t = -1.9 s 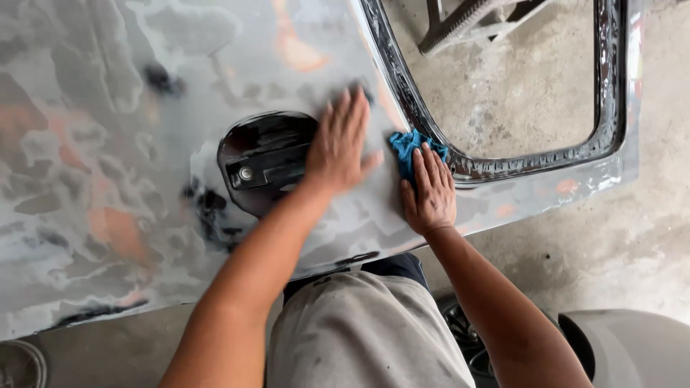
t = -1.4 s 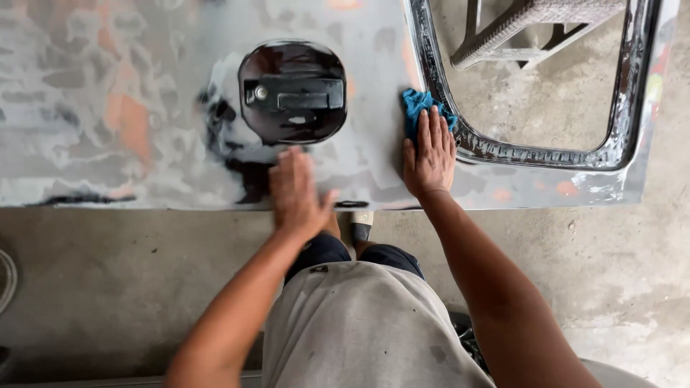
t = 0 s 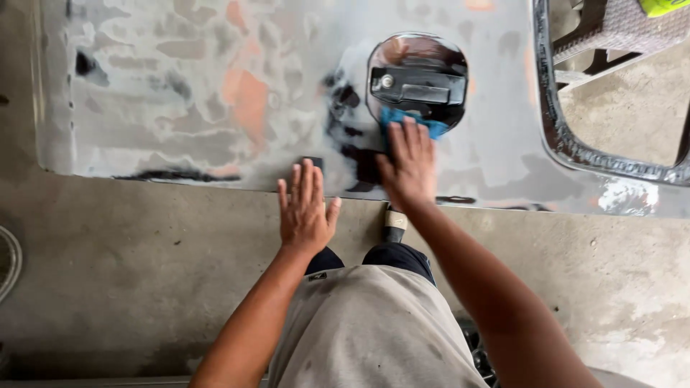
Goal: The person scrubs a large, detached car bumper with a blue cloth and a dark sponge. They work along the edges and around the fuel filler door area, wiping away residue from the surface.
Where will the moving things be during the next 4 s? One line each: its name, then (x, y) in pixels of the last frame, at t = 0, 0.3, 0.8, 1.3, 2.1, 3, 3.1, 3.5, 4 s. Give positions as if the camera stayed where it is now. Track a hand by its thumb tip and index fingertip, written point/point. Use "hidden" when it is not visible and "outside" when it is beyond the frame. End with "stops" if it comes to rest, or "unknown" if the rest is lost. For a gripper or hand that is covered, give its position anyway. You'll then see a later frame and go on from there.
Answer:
blue cloth: (410, 127) (302, 120) (474, 149) (460, 142) (462, 141) (479, 100) (490, 90) (501, 58) (504, 55)
small dark sanding sponge: (312, 168) (231, 138) (306, 158) (315, 163) hidden (367, 37) (377, 1) (371, 27) (384, 10)
left hand: (342, 201)/(318, 167) (268, 163)/(234, 137) (331, 201)/(312, 159) (351, 198)/(326, 164) (402, 175)/(371, 137) (381, 92)/(372, 43) (392, 55)/(380, 6) (383, 83)/(376, 36) (393, 69)/(387, 19)
right hand: (380, 158)/(395, 122) (295, 156)/(293, 121) (449, 168)/(474, 143) (434, 176)/(450, 139) (435, 177)/(451, 140) (462, 105)/(478, 81) (477, 100)/(498, 81) (482, 57)/(511, 37) (481, 56)/(510, 37)

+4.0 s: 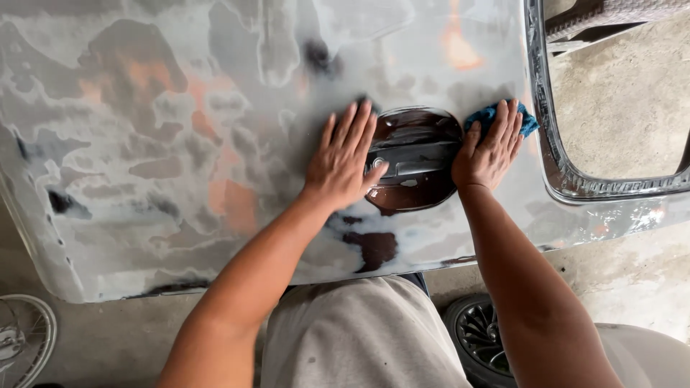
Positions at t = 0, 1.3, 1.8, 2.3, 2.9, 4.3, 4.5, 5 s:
blue cloth: (499, 122) (498, 123) (501, 121) (497, 124) (498, 112) (506, 99) (500, 99) (331, 34)
small dark sanding sponge: (365, 107) (309, 40) (310, 41) (330, 125) (337, 56) (451, 49) (275, 51) (283, 201)
left hand: (384, 167)/(370, 114) (350, 99)/(317, 51) (345, 104)/(312, 52) (363, 175)/(333, 127) (369, 99)/(337, 53) (478, 109)/(443, 64) (327, 89)/(279, 50) (314, 237)/(285, 204)
right hand: (475, 124)/(504, 100) (476, 125)/(504, 102) (475, 125)/(503, 102) (474, 125)/(502, 102) (475, 123)/(497, 92) (474, 119)/(496, 87) (473, 119)/(492, 84) (297, 69)/(319, 9)

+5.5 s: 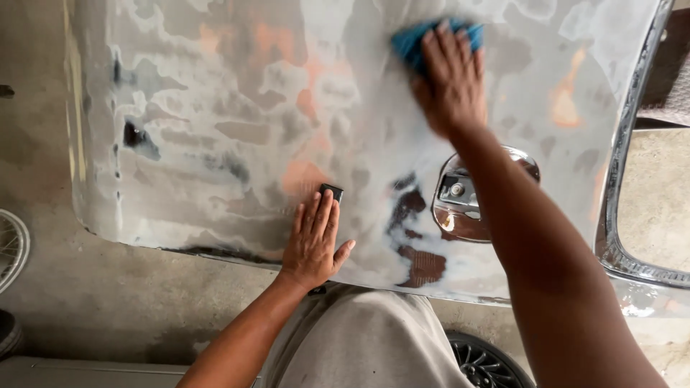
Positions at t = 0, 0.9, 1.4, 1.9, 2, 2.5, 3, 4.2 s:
blue cloth: (434, 45) (430, 236) (474, 255) stops
small dark sanding sponge: (330, 195) hidden hidden (418, 206) (418, 232) (425, 239) (430, 247) (433, 229)
left hand: (352, 242)/(333, 200) (383, 271)/(391, 229) (388, 294)/(405, 249) (420, 267)/(429, 217) (410, 278)/(422, 230) (428, 297)/(428, 246) (443, 296)/(433, 251) (453, 277)/(435, 229)
right hand: (412, 77)/(424, 33) (419, 266)/(419, 237) (449, 270)/(475, 246) (448, 270)/(476, 246) (447, 270)/(476, 247) (449, 277)/(472, 246) (457, 288)/(471, 255) (460, 291)/(471, 256)

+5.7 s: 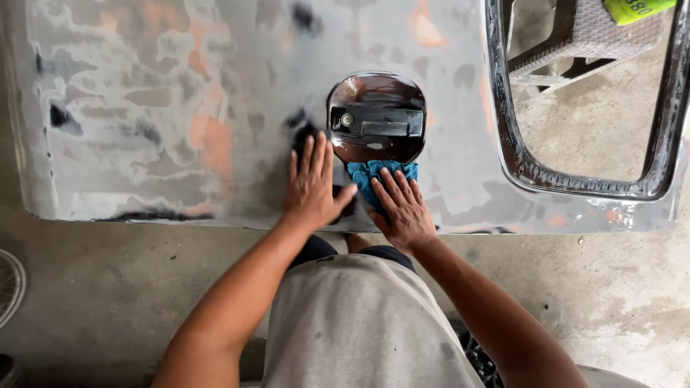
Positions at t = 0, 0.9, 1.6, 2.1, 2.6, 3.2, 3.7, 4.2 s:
blue cloth: (381, 179) (380, 180) (463, 159) (466, 154) (280, 173) (368, 187) (355, 190) (349, 180)
small dark sanding sponge: (321, 139) (317, 90) (347, 162) (282, 174) (203, 199) (205, 199) (181, 189) (202, 150)
left hand: (354, 189)/(326, 145) (354, 134)/(324, 92) (382, 211)/(357, 165) (314, 212)/(288, 176) (231, 237)/(205, 201) (233, 249)/(208, 204) (222, 231)/(194, 190) (251, 183)/(210, 151)
right hand: (371, 214)/(374, 179) (371, 215)/(375, 179) (445, 183)/(460, 153) (441, 175)/(465, 148) (266, 210)/(276, 171) (347, 204)/(370, 183) (326, 205)/(355, 183) (331, 210)/(343, 178)

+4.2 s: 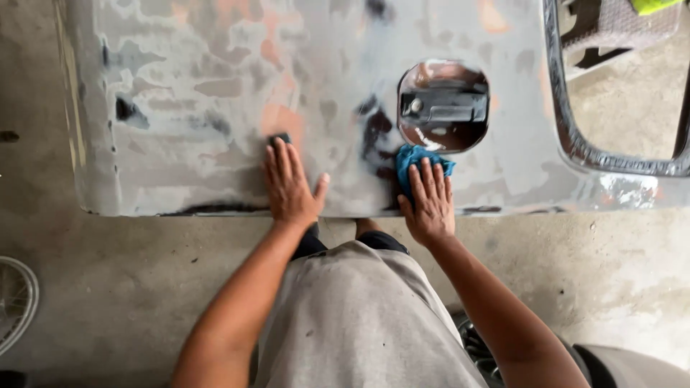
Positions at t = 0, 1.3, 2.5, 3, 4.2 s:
blue cloth: (420, 167) (371, 102) outside stops
small dark sanding sponge: (279, 142) (267, 99) (348, 66) outside outside
left hand: (326, 174)/(287, 142) (310, 130)/(275, 101) (366, 125)/(350, 74) (336, 31)/outside outside
right hand: (402, 198)/(414, 166) (364, 140)/(367, 99) (392, 21)/outside stops

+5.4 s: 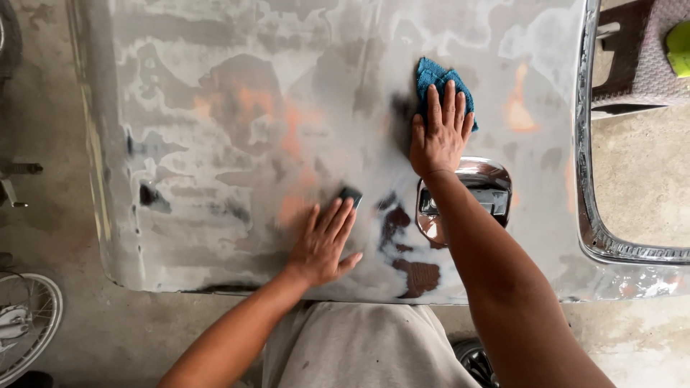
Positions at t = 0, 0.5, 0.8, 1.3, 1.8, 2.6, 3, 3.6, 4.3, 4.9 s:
blue cloth: (443, 92) (364, 195) (350, 246) (374, 235) (437, 258) (308, 260) (313, 262) (314, 254) (376, 258) (481, 254)
small dark sanding sponge: (349, 198) (303, 205) (303, 212) (321, 226) (394, 205) (391, 210) (382, 239) (408, 251) (471, 262) (527, 230)
left hand: (361, 254)/(351, 209) (329, 250)/(309, 211) (326, 259)/(307, 217) (340, 279)/(325, 233) (414, 261)/(396, 216) (341, 283)/(313, 257) (334, 290)/(317, 256) (327, 285)/(322, 252) (387, 287)/(389, 253) (485, 280)/(493, 252)
right hand: (419, 120)/(434, 87) (350, 227)/(349, 195) (358, 277)/(343, 249) (373, 262)/(369, 234) (444, 256)/(444, 237) (412, 244)/(398, 220) (395, 277)/(381, 253) (416, 285)/(410, 263) (472, 294)/(467, 271) (526, 262)/(519, 240)

